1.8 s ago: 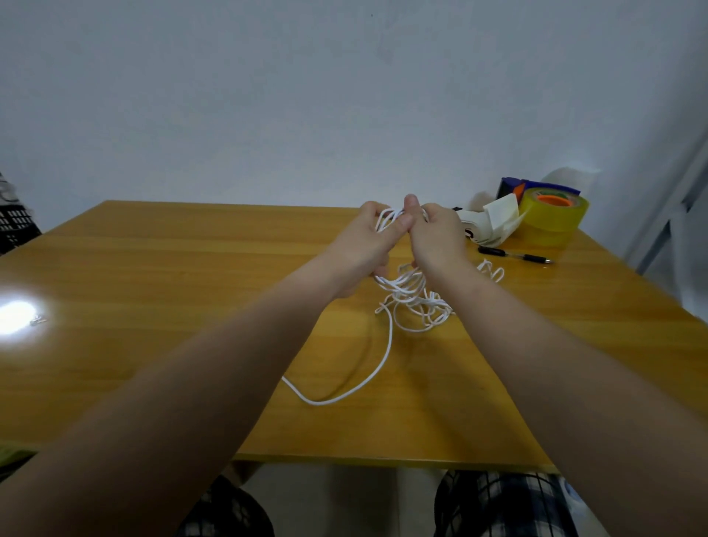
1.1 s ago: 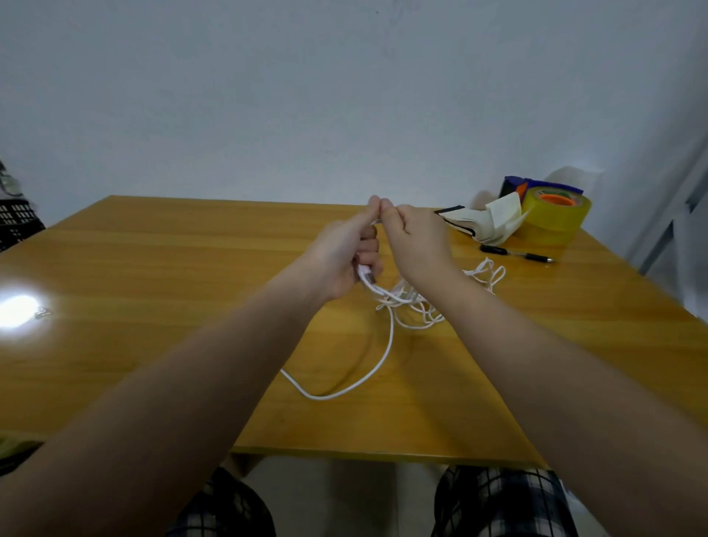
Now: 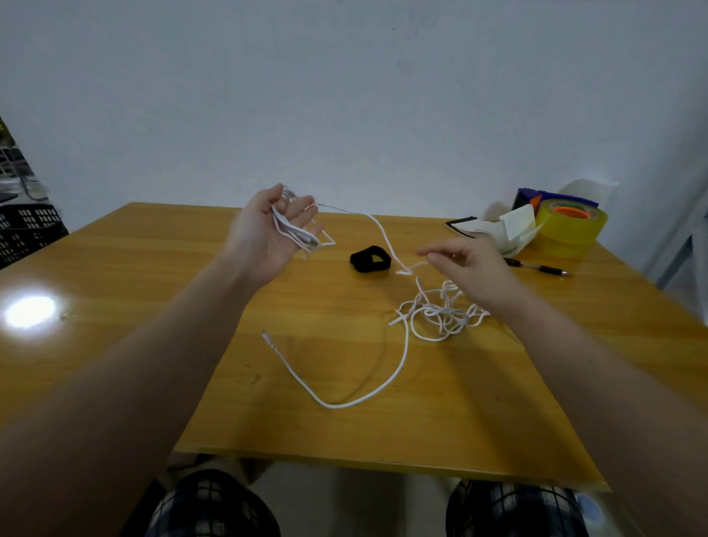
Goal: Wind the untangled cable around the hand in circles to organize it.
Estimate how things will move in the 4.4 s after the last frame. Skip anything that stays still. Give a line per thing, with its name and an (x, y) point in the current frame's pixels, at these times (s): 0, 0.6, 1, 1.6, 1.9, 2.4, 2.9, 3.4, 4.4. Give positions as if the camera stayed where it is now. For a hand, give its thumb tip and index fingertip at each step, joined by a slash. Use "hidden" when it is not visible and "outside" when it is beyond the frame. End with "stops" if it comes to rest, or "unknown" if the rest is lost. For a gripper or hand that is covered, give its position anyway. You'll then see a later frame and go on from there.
white USB cable: (301, 236) (348, 239) (308, 238) (365, 276) (375, 295) (344, 279) (352, 286) (341, 274) (385, 274)
left hand: (286, 189)/(285, 208) (343, 183)/(338, 210) (288, 177)/(300, 200) (371, 219)/(385, 241) (376, 215)/(372, 254) (341, 227)/(324, 253) (333, 211)/(348, 257) (333, 226)/(338, 238) (403, 272)/(390, 299)
right hand: (427, 255)/(414, 251) (399, 215)/(385, 218) (392, 283)/(374, 278) (379, 244)/(358, 245) (378, 238)/(394, 234) (433, 239)/(456, 249) (433, 262)/(431, 288) (386, 326)/(375, 296) (383, 302)/(405, 282)

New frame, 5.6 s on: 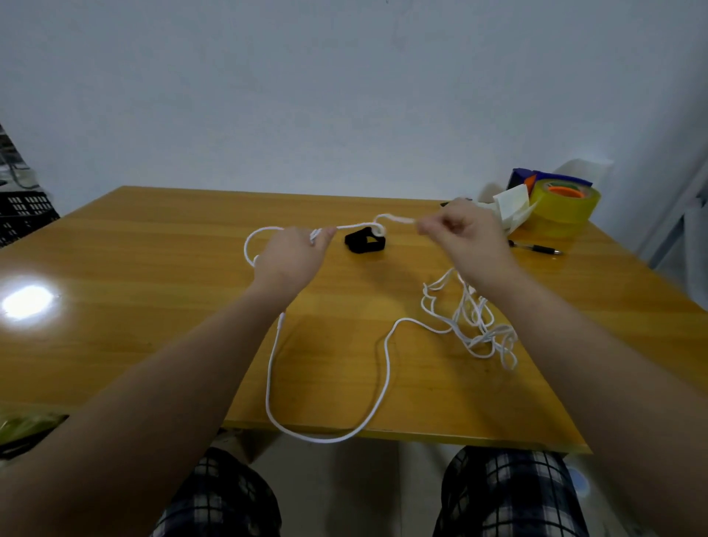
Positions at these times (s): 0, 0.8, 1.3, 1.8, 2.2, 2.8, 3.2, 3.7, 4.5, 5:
white USB cable: (348, 227) (374, 304) (381, 293) (380, 284) (354, 273) (336, 240) (326, 251) (369, 271) (327, 262) (339, 269)
left hand: (329, 222)/(307, 259) (386, 235)/(365, 269) (375, 215)/(361, 240) (362, 217)/(371, 226) (337, 213)/(341, 220) (316, 191)/(328, 203) (313, 212)/(318, 224) (382, 226)/(391, 243) (336, 223)/(320, 249) (321, 225)/(314, 251)
right hand: (417, 220)/(417, 226) (357, 278)/(365, 213) (401, 234)/(397, 259) (386, 248)/(380, 252) (406, 222)/(398, 244) (407, 282)/(377, 268) (402, 291)/(379, 285) (380, 256)/(361, 260) (431, 241)/(426, 259) (460, 252)/(452, 263)

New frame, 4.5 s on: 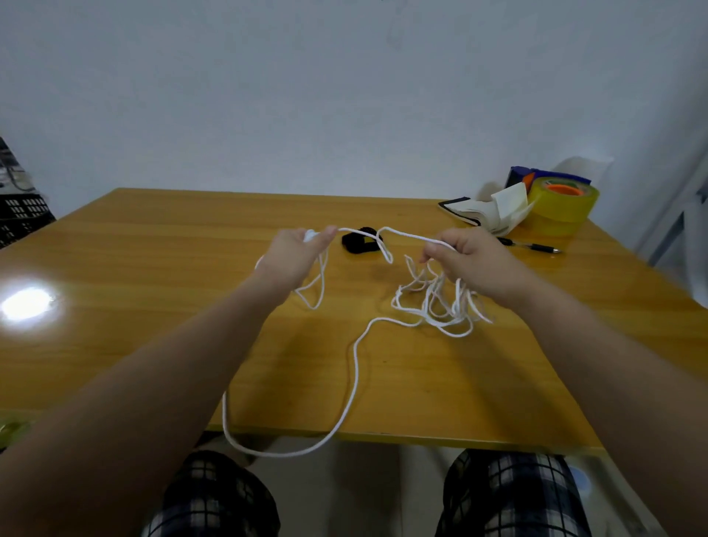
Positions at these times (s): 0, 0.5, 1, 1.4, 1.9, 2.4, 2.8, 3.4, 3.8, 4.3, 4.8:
white USB cable: (323, 264) (335, 270) (384, 294) (377, 282) (354, 285) (368, 279) (352, 269) (354, 247) (372, 261) (396, 314) (325, 269)
left hand: (332, 223)/(315, 251) (317, 225)/(309, 252) (371, 204)/(352, 247) (374, 209)/(364, 235) (356, 213)/(339, 241) (367, 231)/(353, 245) (352, 201)/(362, 207) (334, 200)/(349, 210) (382, 218)/(382, 231) (413, 249)/(399, 262) (343, 228)/(320, 268)
right hand: (428, 241)/(423, 259) (457, 252)/(450, 263) (363, 273)/(355, 242) (395, 206)/(388, 243) (387, 241)/(402, 266) (457, 214)/(448, 243) (418, 261)/(416, 270) (433, 293)/(392, 297) (379, 267)/(378, 262) (388, 264)/(429, 258) (433, 253)/(442, 268)

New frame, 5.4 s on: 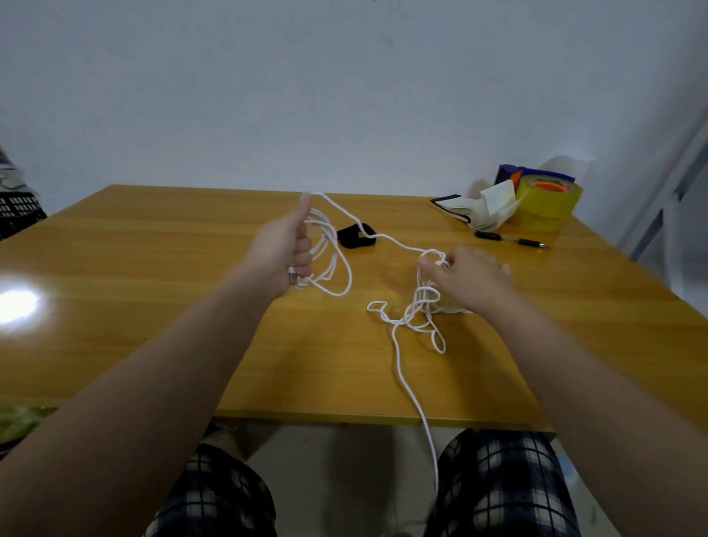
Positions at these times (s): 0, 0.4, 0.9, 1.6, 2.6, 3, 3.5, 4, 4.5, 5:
white USB cable: (332, 255) (392, 272) (373, 286) (378, 258) (381, 238) (328, 194) (314, 199) (312, 198) (350, 188) (336, 195)
left hand: (310, 196)/(291, 234) (369, 187)/(351, 237) (362, 215)/(348, 252) (353, 197)/(344, 214) (366, 190)/(355, 199) (300, 113)/(330, 142) (297, 148)/(310, 158) (300, 149)/(294, 170) (346, 137)/(333, 151) (325, 145)/(329, 170)
right hand: (423, 258)/(448, 264) (356, 239)/(358, 205) (392, 227)/(389, 259) (373, 195)/(377, 237) (461, 150)/(458, 186) (388, 226)/(411, 238) (395, 249)/(379, 233) (394, 232)/(380, 233) (376, 253)/(374, 269) (382, 195)/(379, 202)

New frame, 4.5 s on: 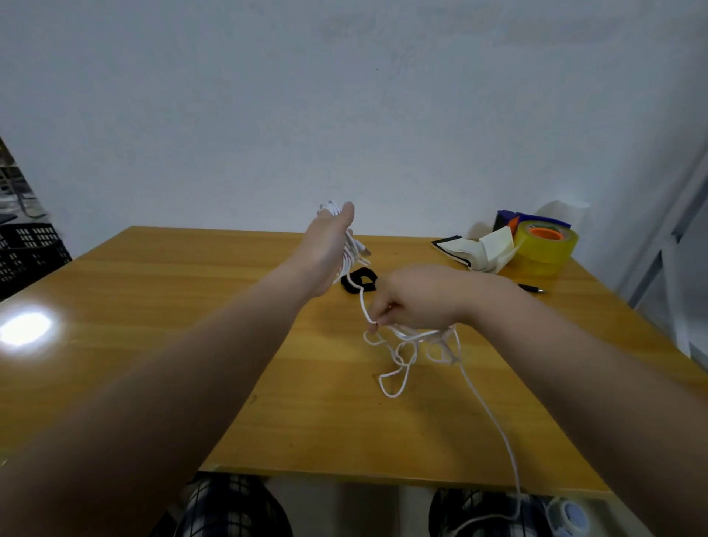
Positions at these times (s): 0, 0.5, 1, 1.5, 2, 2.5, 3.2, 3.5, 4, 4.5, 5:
white USB cable: (352, 252) (339, 257) (370, 292) (367, 294) (371, 262) (354, 296) (297, 279) (347, 293) (380, 310) (393, 318) (389, 323)
left hand: (349, 206)/(337, 213) (330, 212)/(334, 230) (391, 251)/(392, 269) (394, 258)/(372, 279) (262, 236)/(270, 263) (334, 240)/(320, 273) (244, 244)/(259, 269) (327, 234)/(312, 271) (346, 230)/(347, 280) (377, 248)/(385, 266) (370, 246)/(371, 274)
right hand: (376, 316)/(374, 330) (381, 260)/(379, 264) (368, 269)/(401, 257) (392, 264)/(383, 267) (514, 253)/(494, 272) (359, 285)/(362, 263) (473, 303)/(461, 315) (434, 263)/(429, 254) (371, 279)/(359, 277) (403, 242)/(415, 269) (373, 247)/(367, 278)

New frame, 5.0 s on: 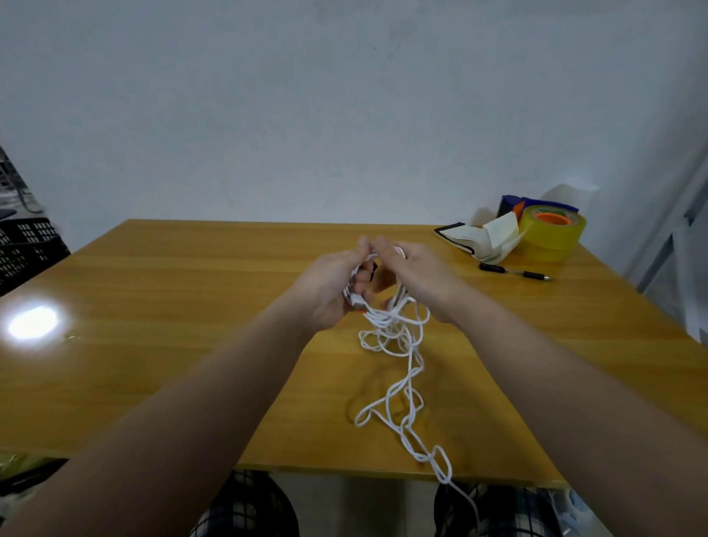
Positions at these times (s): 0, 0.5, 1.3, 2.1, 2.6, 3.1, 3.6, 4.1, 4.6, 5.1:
white USB cable: (389, 316) (354, 315) (322, 274) (355, 317) (352, 278) (349, 297) (344, 282) (355, 291) (376, 288) (364, 309)
left hand: (369, 236)/(370, 265) (348, 249)/(323, 272) (310, 238)/(319, 244) (387, 245)/(372, 290) (356, 245)/(335, 273) (360, 261)/(345, 288) (316, 257)/(306, 287) (288, 230)/(291, 256) (285, 219)/(287, 242) (292, 214)/(296, 237)
right hand: (371, 236)/(366, 268) (394, 245)/(400, 268) (386, 297)/(368, 297) (364, 275)/(384, 277) (397, 252)/(395, 256) (365, 280)/(356, 262) (426, 230)/(433, 247) (459, 304)/(468, 288) (408, 241)/(396, 254) (469, 305)/(461, 304)

